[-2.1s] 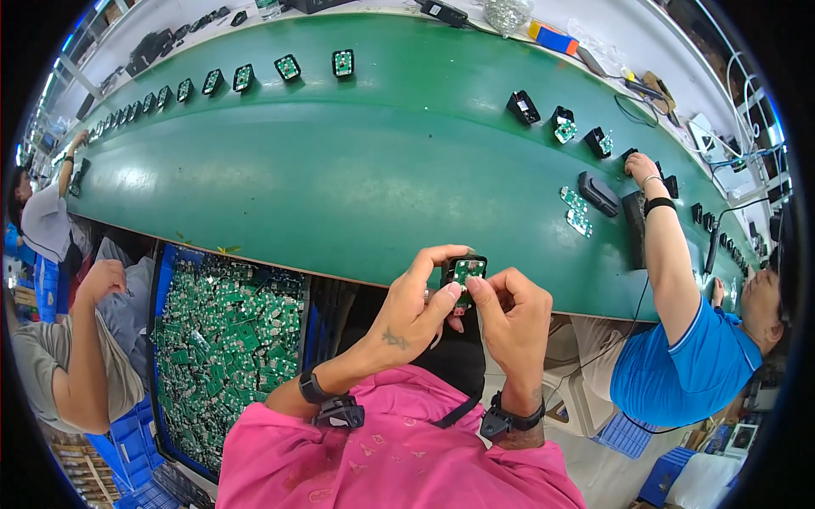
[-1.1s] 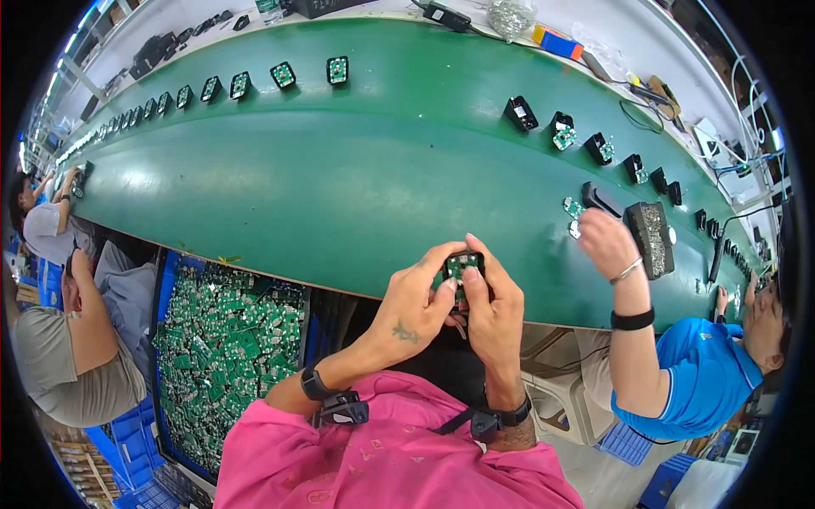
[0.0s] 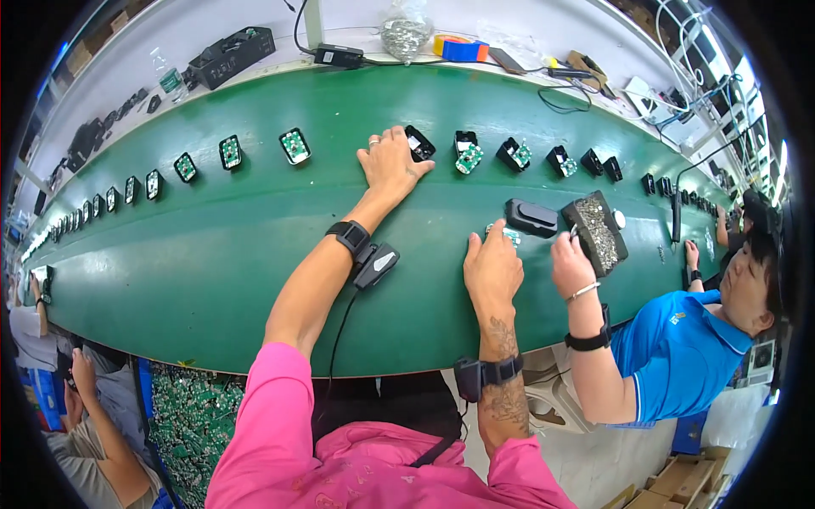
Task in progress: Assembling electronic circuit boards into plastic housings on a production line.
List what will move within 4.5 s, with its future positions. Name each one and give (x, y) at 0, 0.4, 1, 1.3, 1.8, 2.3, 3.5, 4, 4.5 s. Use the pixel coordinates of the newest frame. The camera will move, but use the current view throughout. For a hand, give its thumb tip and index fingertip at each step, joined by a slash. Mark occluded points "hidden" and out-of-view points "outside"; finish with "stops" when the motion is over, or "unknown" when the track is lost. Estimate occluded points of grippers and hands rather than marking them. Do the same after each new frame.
black plastic housing: (418, 144) (418, 240) (403, 333) (404, 336) (401, 345) (378, 345) (398, 356) (389, 366) (400, 367)
green circuit board: (504, 234) (468, 275) (442, 347) (401, 364) (398, 387) (436, 358) (392, 364) (398, 371) (413, 376)
left hand: (429, 170)/(392, 128) (421, 266)/(397, 212) (406, 340)/(406, 293) (408, 351)/(403, 305) (418, 371)/(416, 329) (399, 355)/(403, 349) (400, 362)/(399, 321) (388, 371)/(386, 325) (399, 374)/(414, 328)
right hand: (475, 240)/(492, 229) (470, 273)/(491, 253) (459, 331)/(453, 301) (415, 348)/(411, 321) (416, 362)/(416, 350) (458, 336)/(455, 337) (415, 350)/(406, 350) (420, 365)/(424, 365) (428, 368)/(433, 369)

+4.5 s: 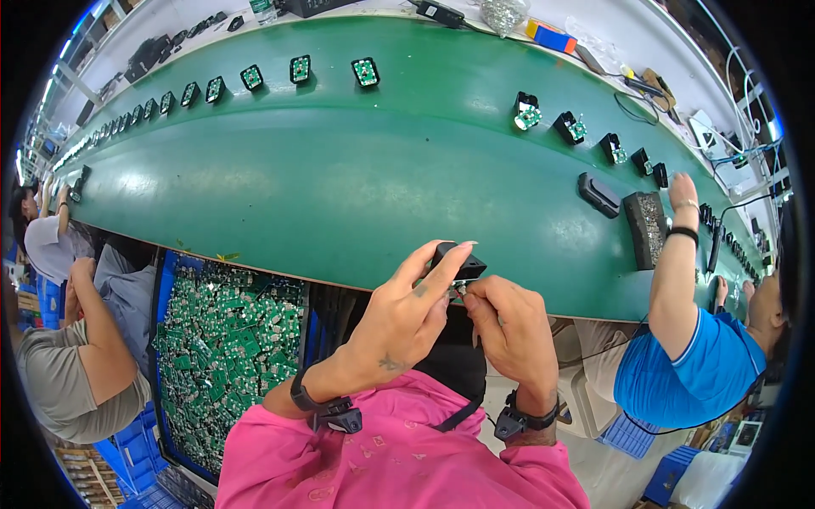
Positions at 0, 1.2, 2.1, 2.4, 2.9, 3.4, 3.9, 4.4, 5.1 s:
black plastic housing: (458, 262) (480, 268) (455, 273) (447, 281) (377, 269) (397, 157) (343, 67) stops
green circuit board: (463, 284) (482, 281) (456, 275) (447, 280) (377, 267) (395, 153) (343, 65) stops
black housing with circuit board: (526, 111) (526, 111) (526, 111) (526, 111) (526, 111) (526, 111) (526, 111) (418, 53) (275, 214)
left hand: (439, 296)/(469, 242) (474, 295)/(482, 244) (445, 292)/(455, 244) (434, 290)/(440, 249) (363, 273)/(378, 240) (387, 156)/(400, 134) (431, 114)/(413, 56) (446, 132)/(447, 83) (377, 246)/(393, 184)
right hand: (469, 296)/(473, 299) (497, 285)/(494, 294) (474, 276)/(479, 280) (456, 280)/(461, 262) (383, 280)/(395, 237) (419, 168)/(422, 148) (488, 120)/(488, 116) (458, 105)/(458, 123) (402, 208)/(407, 194)

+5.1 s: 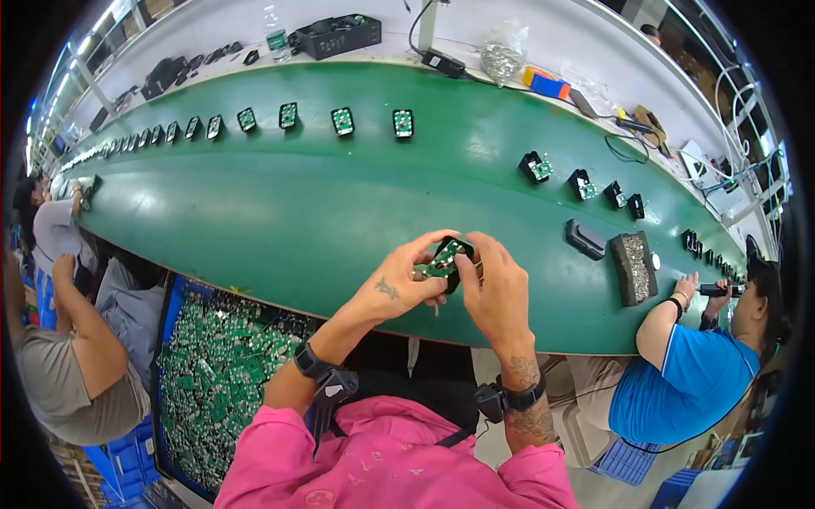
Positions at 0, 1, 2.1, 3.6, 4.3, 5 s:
black housing with circuit board: (448, 260) (436, 310) (459, 317) (479, 324) (498, 332) (497, 318)
left hand: (443, 285)/(454, 236) (439, 313)/(444, 261) (436, 336)/(458, 282) (468, 346)/(475, 289) (475, 342)/(490, 299) (478, 321)/(481, 289)
right hand: (465, 256)/(469, 244) (463, 292)/(468, 289) (463, 340)/(470, 339) (503, 319)/(496, 332) (496, 320)/(500, 332) (496, 304)/(499, 300)

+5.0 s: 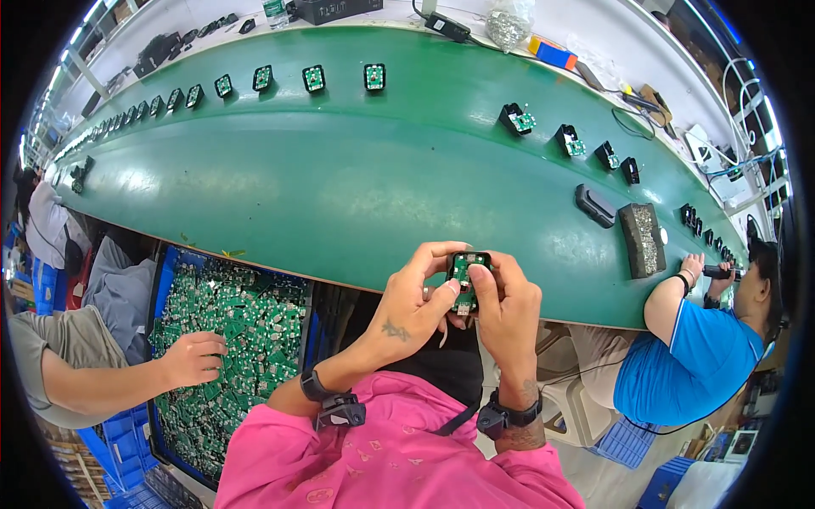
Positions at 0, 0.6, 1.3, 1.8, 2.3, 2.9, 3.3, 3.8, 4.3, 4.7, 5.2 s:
black housing with circuit board: (467, 276) (470, 268) (438, 132) (413, 88) stops
black housing with circuit board: (517, 120) (517, 120) (517, 120) (517, 120) (498, 140) (483, 248) (485, 253) (493, 268) (488, 270) (491, 274) (481, 275)
left hand: (453, 285)/(458, 247) (457, 275)/(465, 242) (429, 133)/(431, 121) (485, 128)/(469, 110) (488, 149)/(489, 128) (474, 268)/(473, 217) (462, 290)/(470, 221) (460, 303)/(493, 242) (456, 305)/(496, 245) (461, 310)/(505, 253) (469, 303)/(483, 237)
right hand: (475, 265)/(480, 262) (476, 263)/(479, 236) (490, 201)/(499, 186) (499, 147)/(538, 123) (504, 168)/(523, 133) (494, 258)/(491, 250) (497, 288)/(503, 289) (501, 308)/(508, 307) (496, 307)/(502, 304) (497, 308)/(500, 306) (488, 300)/(491, 302)

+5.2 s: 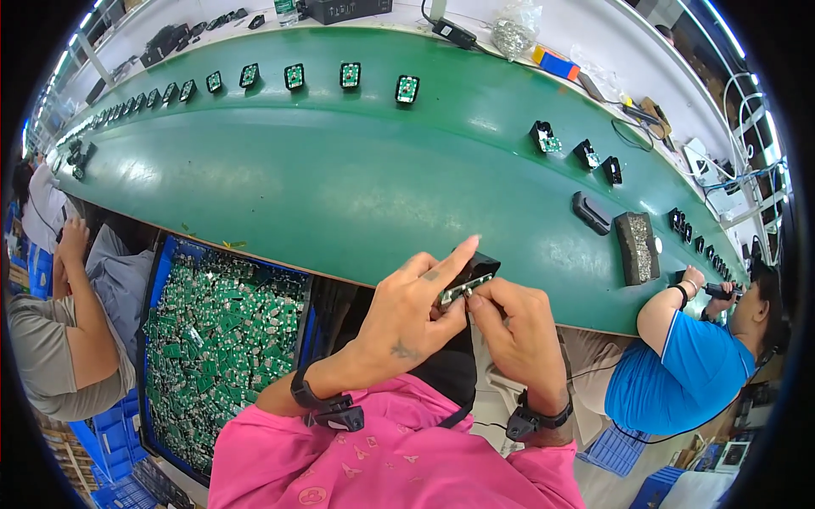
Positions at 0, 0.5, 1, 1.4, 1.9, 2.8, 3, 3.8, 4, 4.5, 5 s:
black housing with circuit board: (470, 276) (475, 275) (469, 292) (474, 292) (486, 305) (485, 283) (481, 280) (432, 94) (412, 87) stops
black housing with circuit board: (545, 137) (545, 137) (545, 137) (545, 137) (545, 137) (545, 137) (545, 137) (545, 137) (545, 137) (521, 130) (504, 188)
left hand: (457, 304)/(473, 238) (461, 303)/(480, 243) (465, 319)/(477, 259) (474, 313)/(481, 260) (471, 307)/(492, 256) (471, 294)/(482, 250) (468, 292)/(479, 251) (424, 90)/(413, 72) (497, 134)/(483, 88) (515, 155)/(513, 120) (487, 215)/(495, 172)
right hand: (477, 301)/(480, 304) (482, 305)/(487, 305) (487, 295)/(492, 300) (484, 306)/(483, 308) (484, 303)/(493, 319) (487, 279)/(488, 254) (484, 278)/(488, 244) (536, 194)/(535, 198) (557, 140)/(557, 148) (520, 145)/(522, 144) (494, 213)/(486, 210)

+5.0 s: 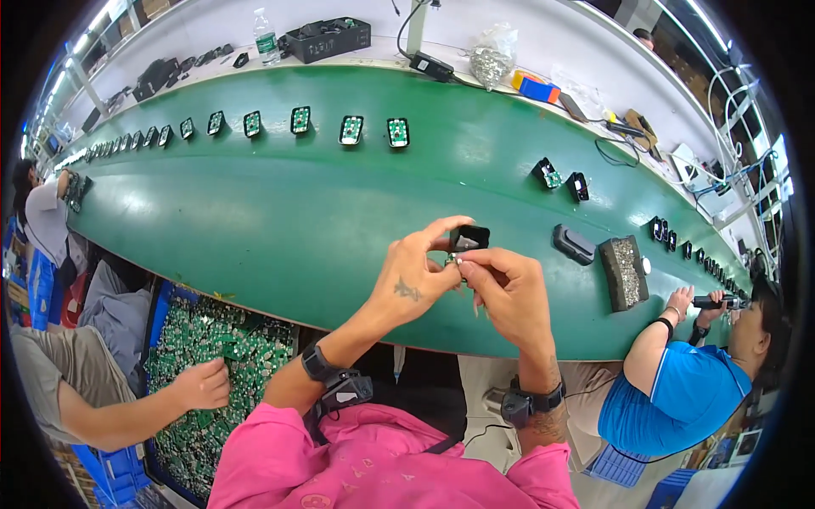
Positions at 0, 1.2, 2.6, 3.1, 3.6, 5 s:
black housing with circuit board: (466, 248) (464, 326) (470, 356) (453, 357) (451, 351) (414, 138)
left hand: (459, 266)/(467, 222) (437, 352)/(466, 311) (452, 359)/(473, 317) (441, 363)/(455, 329) (436, 359)/(449, 318) (410, 139)/(406, 131)
right hand: (465, 266)/(458, 262) (472, 357)/(477, 356) (493, 344)/(487, 364) (469, 358)/(466, 364) (462, 352)/(471, 361) (523, 215)/(549, 194)

